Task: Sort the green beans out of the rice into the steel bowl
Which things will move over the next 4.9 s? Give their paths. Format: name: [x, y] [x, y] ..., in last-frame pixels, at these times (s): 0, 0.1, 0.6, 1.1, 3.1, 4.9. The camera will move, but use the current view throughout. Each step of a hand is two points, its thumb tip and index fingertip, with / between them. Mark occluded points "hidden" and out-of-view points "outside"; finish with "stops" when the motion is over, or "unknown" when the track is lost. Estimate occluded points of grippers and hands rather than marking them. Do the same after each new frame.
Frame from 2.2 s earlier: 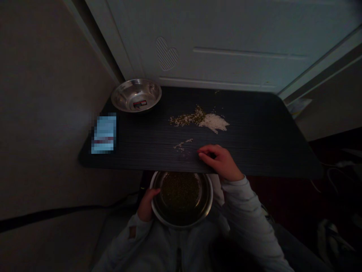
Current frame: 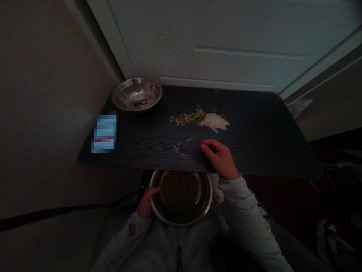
right hand: [202, 147]/[199, 147] [203, 147]/[200, 147] [202, 149]/[201, 150] [205, 147]/[204, 149] [200, 150]/[197, 150] [197, 153]/[194, 152]

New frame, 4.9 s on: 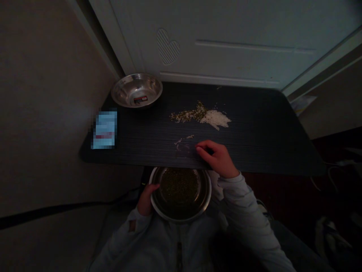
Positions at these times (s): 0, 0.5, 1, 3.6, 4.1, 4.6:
right hand: [198, 150]/[195, 149] [202, 146]/[201, 148] [197, 149]/[194, 148] [205, 137]/[200, 135] [197, 145]/[192, 144] [192, 155]/[189, 155]

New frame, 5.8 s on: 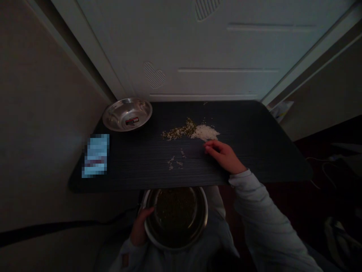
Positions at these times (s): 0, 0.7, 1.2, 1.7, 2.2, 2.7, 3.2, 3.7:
right hand: [205, 148]/[203, 148] [202, 151]/[200, 150] [206, 145]/[205, 147] [202, 150]/[199, 148] [201, 150]/[197, 149] [202, 152]/[199, 152] stops

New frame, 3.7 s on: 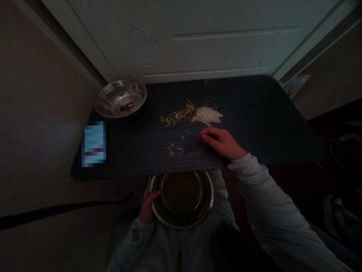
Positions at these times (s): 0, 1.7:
right hand: [202, 137]/[199, 138] [196, 156]/[198, 155]

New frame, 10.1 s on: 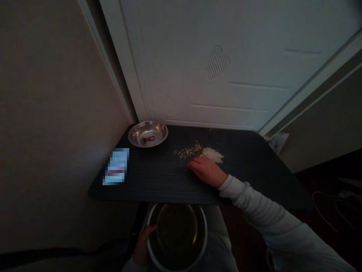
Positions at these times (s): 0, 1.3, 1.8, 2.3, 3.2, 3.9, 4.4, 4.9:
right hand: [192, 168]/[188, 169] [174, 181]/[171, 181] [199, 169]/[197, 169] [192, 175]/[189, 174] [182, 185]/[179, 185] [181, 192]/[178, 192] [201, 172]/[198, 171] [198, 173]/[195, 172]

